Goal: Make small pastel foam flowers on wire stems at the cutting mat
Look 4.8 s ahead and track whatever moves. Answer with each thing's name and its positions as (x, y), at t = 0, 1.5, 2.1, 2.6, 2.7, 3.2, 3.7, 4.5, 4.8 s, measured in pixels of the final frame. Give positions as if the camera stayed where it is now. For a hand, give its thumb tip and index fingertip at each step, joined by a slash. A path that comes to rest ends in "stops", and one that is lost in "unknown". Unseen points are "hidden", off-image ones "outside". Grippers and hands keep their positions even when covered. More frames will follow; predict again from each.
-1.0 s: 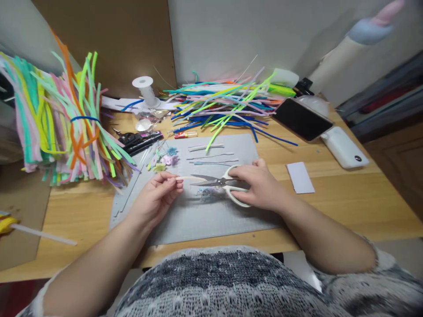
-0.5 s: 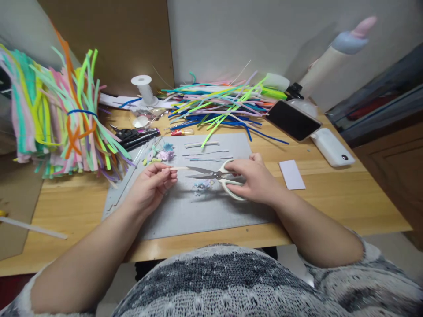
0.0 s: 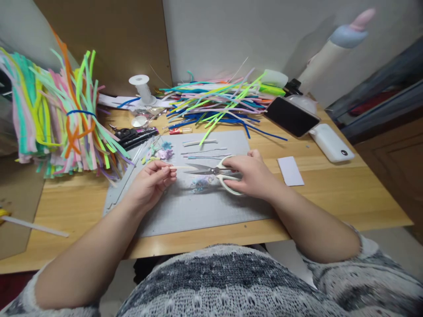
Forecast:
right hand: (224, 181)/(223, 171) (221, 183)/(220, 172) (221, 182)/(221, 175) (219, 184)/(221, 177) (219, 183)/(221, 177) (221, 183)/(222, 179) (224, 182)/(225, 175) (222, 186)/(222, 179) (221, 187)/(222, 180)

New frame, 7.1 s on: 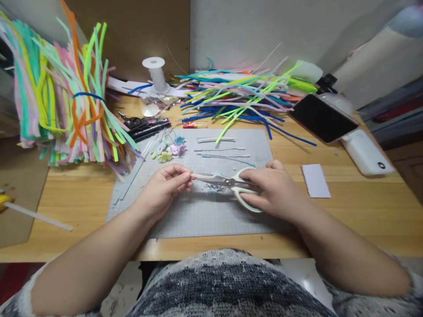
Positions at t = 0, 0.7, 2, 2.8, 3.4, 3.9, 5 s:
white-handled scissors: (231, 182) (232, 183) (244, 175) (236, 176) (235, 175) (236, 177) (234, 180)
left hand: (196, 175)/(190, 175) (193, 173)/(188, 173) (184, 174)/(183, 176) (185, 170)/(181, 175) (185, 173)/(180, 177) stops
right hand: (240, 192)/(240, 184) (241, 192)/(242, 187) (251, 184)/(251, 179) (244, 183)/(246, 174) (244, 182)/(246, 173) (245, 183)/(247, 176) (242, 185)/(245, 180)

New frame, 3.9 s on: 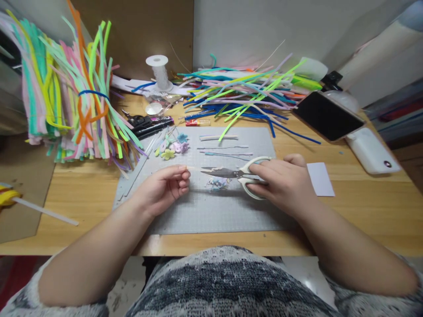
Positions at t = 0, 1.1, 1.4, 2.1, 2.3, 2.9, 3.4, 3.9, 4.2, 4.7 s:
left hand: (187, 170)/(182, 174) (190, 171)/(185, 174) (191, 172)/(185, 175) (189, 171)/(184, 173) (190, 171)/(184, 173) (191, 170)/(184, 175) (193, 176)/(186, 179) stops

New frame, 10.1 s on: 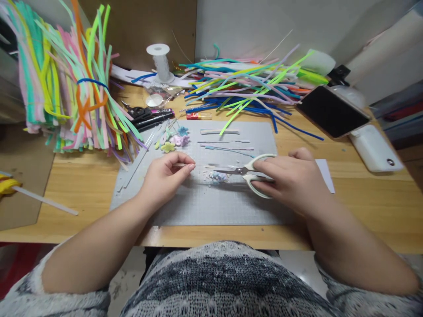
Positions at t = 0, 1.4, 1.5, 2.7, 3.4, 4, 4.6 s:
left hand: (195, 167)/(192, 167) (196, 167)/(186, 177) (197, 169)/(186, 177) (196, 167)/(185, 175) (195, 165)/(189, 169) (192, 166)/(191, 168) (197, 166)/(193, 171)
right hand: (253, 177)/(256, 171) (251, 173)/(252, 162) (251, 173)/(252, 162) (248, 176)/(251, 169) (248, 177)/(252, 173) (249, 179)/(252, 175) (252, 174)/(254, 170)

